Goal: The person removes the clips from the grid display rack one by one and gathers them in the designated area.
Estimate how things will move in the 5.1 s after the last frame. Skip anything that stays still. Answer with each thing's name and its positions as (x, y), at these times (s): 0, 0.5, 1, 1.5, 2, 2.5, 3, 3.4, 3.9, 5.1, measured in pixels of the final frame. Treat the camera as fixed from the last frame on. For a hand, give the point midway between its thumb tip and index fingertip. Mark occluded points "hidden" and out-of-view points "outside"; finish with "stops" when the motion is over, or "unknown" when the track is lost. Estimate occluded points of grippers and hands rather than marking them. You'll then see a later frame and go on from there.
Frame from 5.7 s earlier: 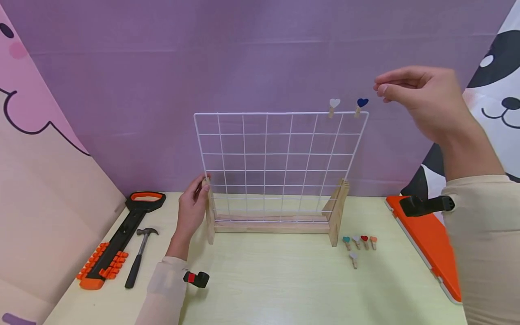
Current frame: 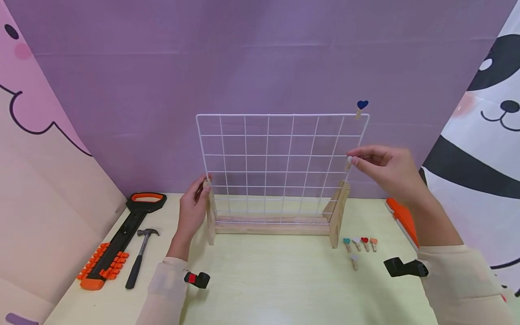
white heart wooden clip: (349, 162) (349, 181) (350, 204) (352, 216) (359, 231) (364, 243) (368, 251) (368, 257) (366, 259) (364, 260)
right hand: (357, 160) (356, 178) (356, 199) (357, 211) (365, 223) (368, 234) (371, 243) (371, 250) stops

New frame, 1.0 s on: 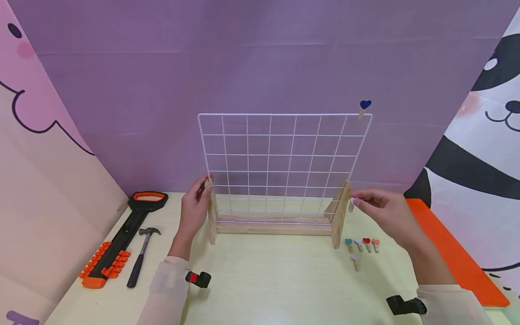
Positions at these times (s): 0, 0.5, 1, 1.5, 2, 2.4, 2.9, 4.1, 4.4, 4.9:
white heart wooden clip: (353, 204) (354, 217) (361, 232) (367, 244) (371, 252) (370, 258) (368, 260) stops
right hand: (358, 199) (360, 211) (367, 224) (370, 234) (373, 244) (373, 251) (370, 253) (370, 252) (374, 247) (391, 202)

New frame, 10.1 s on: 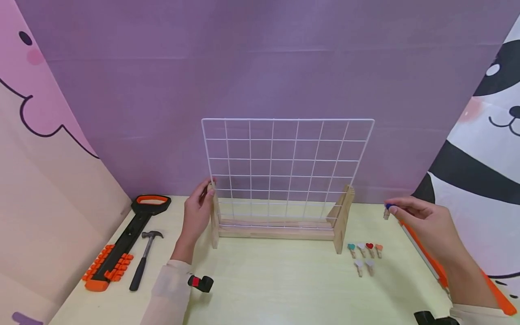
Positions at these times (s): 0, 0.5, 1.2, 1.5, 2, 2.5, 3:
blue heart wooden clip: (388, 209) (387, 239) (384, 259) (381, 266) stops
right hand: (393, 206) (391, 232) (388, 251) (384, 256) stops

